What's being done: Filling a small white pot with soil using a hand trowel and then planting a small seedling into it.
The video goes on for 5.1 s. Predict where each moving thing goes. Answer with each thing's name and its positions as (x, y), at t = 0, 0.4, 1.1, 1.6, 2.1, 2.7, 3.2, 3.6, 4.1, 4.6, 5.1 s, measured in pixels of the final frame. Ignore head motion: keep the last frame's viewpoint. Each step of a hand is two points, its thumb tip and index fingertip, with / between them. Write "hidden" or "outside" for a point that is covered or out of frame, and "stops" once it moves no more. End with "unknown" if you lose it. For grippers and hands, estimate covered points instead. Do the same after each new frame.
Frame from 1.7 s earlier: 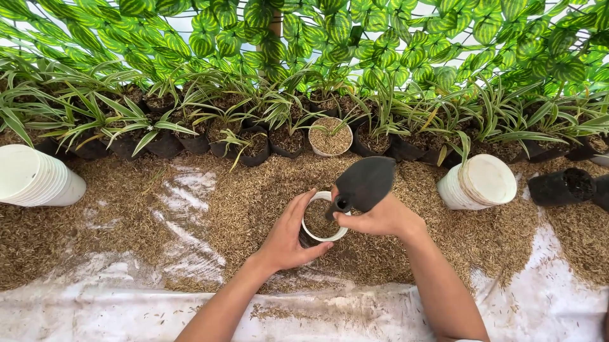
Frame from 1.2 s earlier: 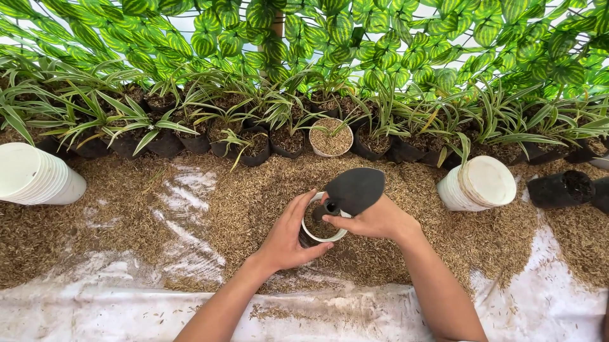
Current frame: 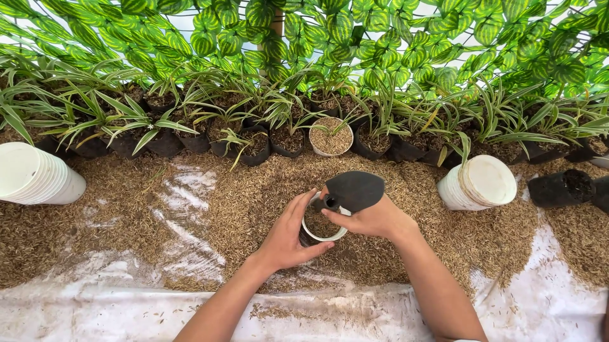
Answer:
black hand trowel: (346, 196) (353, 188) (336, 197) (351, 194) (345, 195) (355, 197) (345, 196) (355, 187) (348, 193) (340, 197) (353, 192)
right hand: (321, 207)/(325, 204) (334, 209)/(335, 207) (320, 223)/(317, 217) (332, 219)/(328, 215) (321, 212)/(320, 206) (337, 225)/(326, 213) (324, 214)/(319, 207) (334, 210)/(335, 201) (329, 209)/(329, 206) (317, 217)/(317, 217) (325, 205)/(328, 198)

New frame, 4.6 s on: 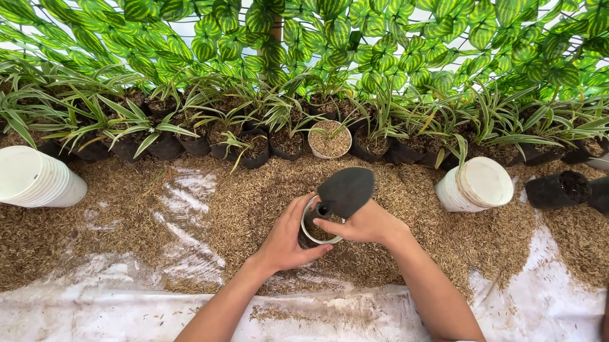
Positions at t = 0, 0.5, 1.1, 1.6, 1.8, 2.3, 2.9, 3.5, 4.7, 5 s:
black hand trowel: (339, 199) (351, 194) (345, 195) (347, 193) (347, 194) (350, 191) (347, 192) (340, 196) (347, 197) (348, 196)
right hand: (316, 219)/(316, 218) (324, 207)/(327, 199) (324, 212)/(324, 206) (324, 210)/(324, 203) (325, 213)/(326, 200) (325, 213)/(327, 199) (327, 214)/(323, 201) stops

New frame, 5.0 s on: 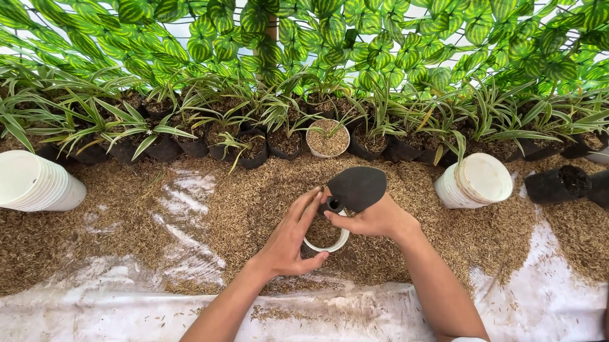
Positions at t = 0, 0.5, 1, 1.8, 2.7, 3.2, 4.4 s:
black hand trowel: (348, 194) (347, 194) (347, 194) (365, 222) (369, 185) (363, 191) (351, 195)
small white pot: (324, 227) (327, 228) (327, 230) (324, 245) (319, 219) stops
left hand: (331, 256)/(326, 194) (331, 258)/(326, 197) (333, 262)/(327, 203) (331, 279)/(331, 223) (335, 248)/(312, 194) stops
right hand: (326, 215)/(327, 203) (330, 213)/(328, 202) (330, 214)/(326, 207) (381, 235)/(388, 235) (389, 187)/(387, 175) (385, 197)/(386, 182) (324, 211)/(327, 205)

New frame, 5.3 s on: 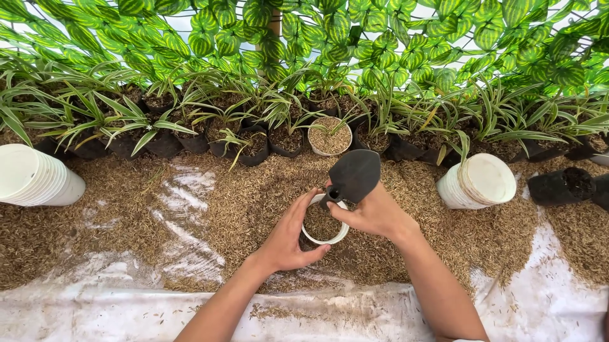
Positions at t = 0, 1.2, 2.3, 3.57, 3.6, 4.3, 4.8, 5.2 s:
black hand trowel: (347, 182) (336, 203) (346, 189) (350, 186) (351, 185) (347, 186) stops
right hand: (330, 206)/(325, 193) (321, 231)/(315, 223) (323, 204)/(334, 195) (325, 203)/(330, 196) (325, 202)/(330, 197) (322, 205)/(331, 198) (325, 206)/(330, 194) (325, 208)/(327, 194)

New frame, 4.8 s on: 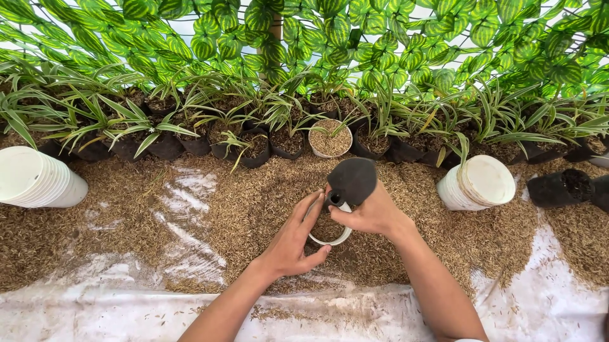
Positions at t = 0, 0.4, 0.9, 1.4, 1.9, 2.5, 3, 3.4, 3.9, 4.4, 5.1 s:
right hand: (326, 206)/(331, 195) (326, 209)/(328, 194) (324, 210)/(326, 200) (326, 213)/(324, 198) (329, 211)/(326, 195) (336, 221)/(327, 210) (332, 228)/(322, 216) (326, 220)/(320, 211) (327, 219)/(319, 209) (317, 216)/(313, 209) (333, 210)/(322, 204)

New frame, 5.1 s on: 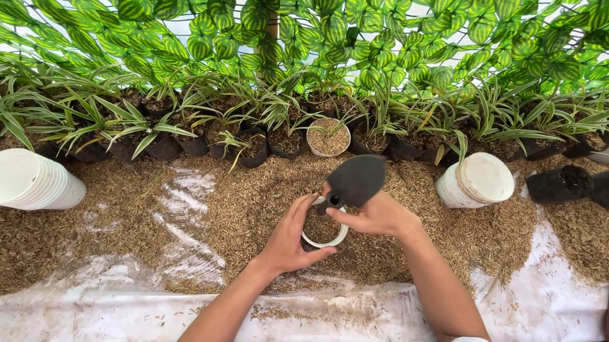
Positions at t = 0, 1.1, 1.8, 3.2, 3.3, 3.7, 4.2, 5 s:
black hand trowel: (349, 187) (329, 204) (358, 204) (345, 175) (351, 183) (349, 193) (341, 198) (338, 199)
small white pot: (324, 222) (330, 252) (321, 219) (323, 220) stops
left hand: (336, 252)/(319, 200) (332, 287)/(333, 222) (334, 251)/(307, 189) (333, 252)/(312, 192) (333, 253)/(314, 193) (333, 257)/(317, 195) stops
right hand: (332, 209)/(321, 204) (344, 214)/(343, 212) (378, 207)/(376, 197) (336, 204)/(326, 188) (335, 211)/(328, 196) (333, 212)/(327, 203) (326, 223)/(322, 221) (320, 218)/(317, 216)

